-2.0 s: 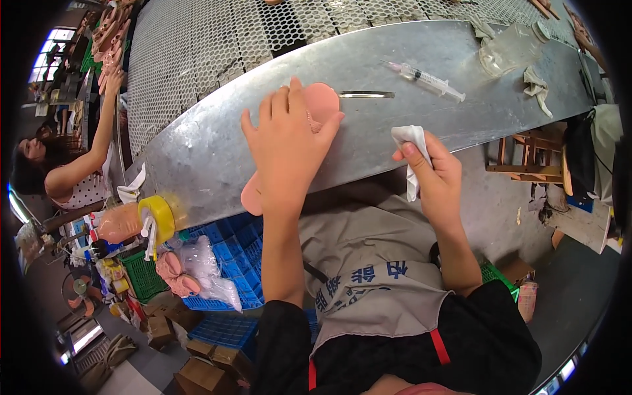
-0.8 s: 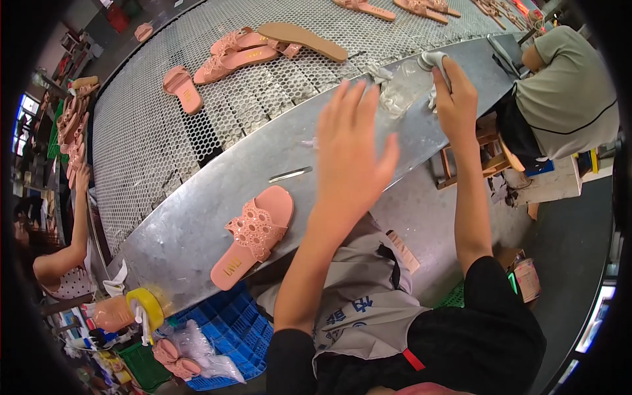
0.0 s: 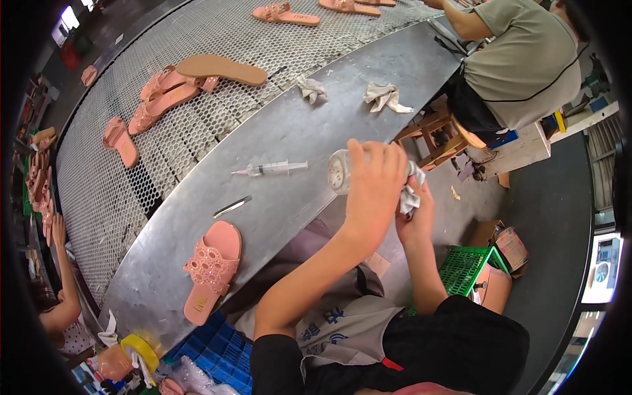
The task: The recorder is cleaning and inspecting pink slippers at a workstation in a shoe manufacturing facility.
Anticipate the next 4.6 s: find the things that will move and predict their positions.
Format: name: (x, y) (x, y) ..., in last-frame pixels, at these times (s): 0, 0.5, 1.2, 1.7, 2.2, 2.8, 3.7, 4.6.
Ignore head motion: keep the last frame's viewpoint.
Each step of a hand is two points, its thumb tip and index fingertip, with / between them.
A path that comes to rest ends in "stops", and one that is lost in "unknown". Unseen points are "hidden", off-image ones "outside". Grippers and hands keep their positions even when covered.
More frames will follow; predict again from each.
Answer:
pink slipper: (212, 271) (212, 271) (212, 271) (241, 287) (242, 278) (242, 278) (241, 284) (246, 287)
pink slipper: (120, 141) (120, 141) (120, 141) (120, 141) (132, 279) (174, 268) stops
white wiping cloth: (412, 190) (427, 153) (344, 223) (306, 247) (311, 238) (318, 234) (298, 258) (291, 249)
clear plastic bottle: (360, 171) (366, 101) (315, 108) (315, 108) (315, 108) (315, 108) (315, 108) hidden
left hand: (384, 175)/(391, 150) (366, 125)/(352, 84) (253, 209)/(218, 184) (278, 268)/(248, 234) (144, 292)/(122, 264) (199, 270)/(185, 246) (279, 269)/(248, 234) (280, 273)/(252, 235)
right hand: (416, 174)/(410, 168) (435, 135)/(428, 122) (338, 216)/(327, 201) (305, 251)/(290, 237) (312, 240)/(300, 227) (318, 237)/(307, 223) (308, 266)/(289, 253) (304, 263)/(287, 251)

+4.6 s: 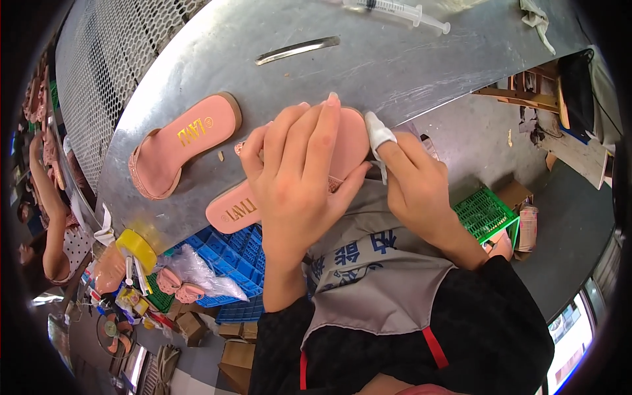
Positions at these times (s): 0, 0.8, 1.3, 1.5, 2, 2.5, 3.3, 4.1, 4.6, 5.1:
white wiping cloth: (379, 136) (362, 137) (370, 138) (379, 150) (370, 133) (377, 174) (389, 145) (390, 141) stops
left hand: (352, 167)/(336, 102) (344, 172)/(332, 106) (347, 175)/(327, 107) (347, 177)/(332, 109) (351, 175)/(335, 112) (352, 172)/(335, 113) (355, 172)/(341, 122) stops
right hand: (389, 162)/(374, 138) (371, 170)/(362, 150) (386, 158)/(363, 132) (396, 171)/(374, 143) (402, 166)/(369, 133) (395, 199)/(377, 178) (383, 155)/(382, 141) (384, 152)/(383, 140) (396, 152)/(391, 148) (416, 144)/(409, 141)

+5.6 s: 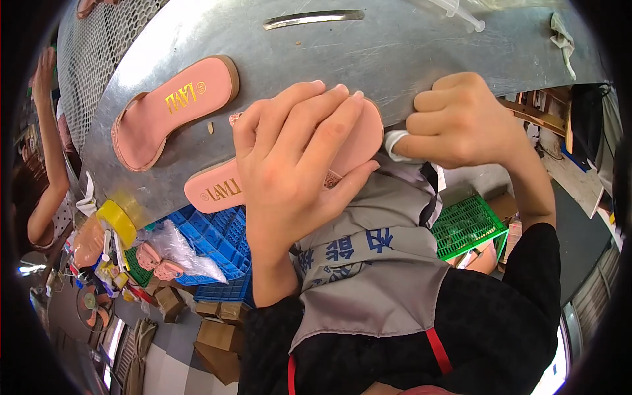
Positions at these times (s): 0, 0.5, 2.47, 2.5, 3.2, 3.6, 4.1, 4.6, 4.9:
pink slipper: (286, 158) (286, 159) (285, 157) (285, 158) (285, 158) (285, 157) (289, 162) (306, 165) (308, 165)
white wiping cloth: (396, 144) (402, 126) (405, 136) (404, 133) (404, 129) (402, 127) (397, 144) (380, 141) (382, 158)
right hand: (418, 138)/(412, 141) (423, 133)/(414, 127) (394, 142)/(391, 127) (393, 141)/(390, 125) (393, 137)/(392, 120) (395, 137)/(393, 122) (398, 163)/(393, 138) (389, 173)/(380, 143) (385, 183)/(379, 166)

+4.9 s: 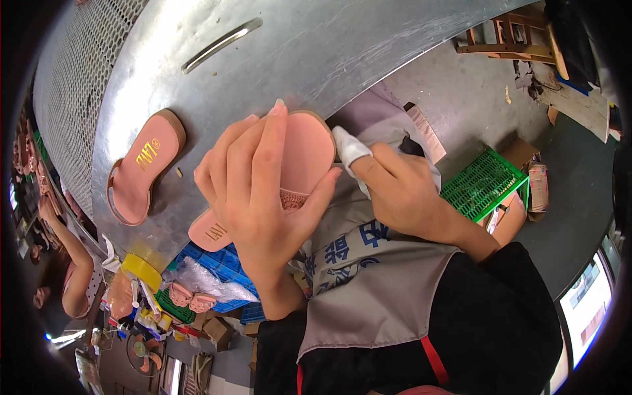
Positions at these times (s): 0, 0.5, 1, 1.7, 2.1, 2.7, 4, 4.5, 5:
pink slipper: (267, 183) (266, 182) (261, 183) (259, 186) (259, 186) (258, 185) (322, 256) (321, 233) (299, 231)
white wiping cloth: (351, 150) (356, 141) (338, 128) (358, 148) (354, 160) (365, 148) (349, 136) (367, 127) (363, 154)
left hand: (323, 171)/(285, 108) (326, 170)/(290, 107) (318, 167)/(288, 106) (322, 165)/(295, 105) (327, 166)/(293, 108) (328, 162)/(297, 107) (301, 247)/(293, 209) (273, 222)/(294, 184) (250, 219)/(270, 186)
right hand: (362, 174)/(347, 159) (372, 170)/(353, 154) (364, 163)/(341, 150) (376, 177)/(350, 156) (372, 184)/(347, 164) (371, 161)/(358, 136) (353, 141)/(338, 134) (369, 129)/(353, 119) (364, 159)/(345, 150)

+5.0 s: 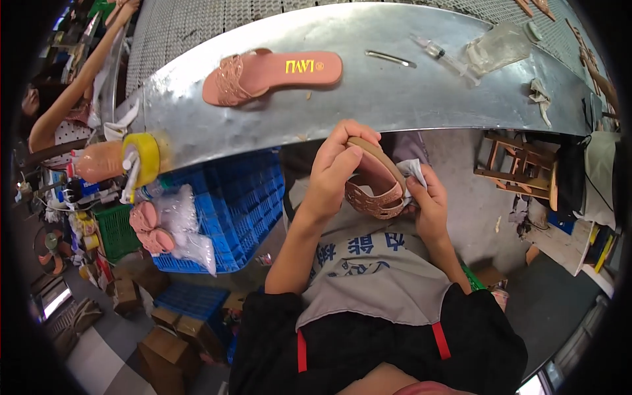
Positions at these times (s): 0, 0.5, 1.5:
left hand: (356, 149)/(371, 144) (360, 159)/(377, 154) (375, 164)/(381, 153)

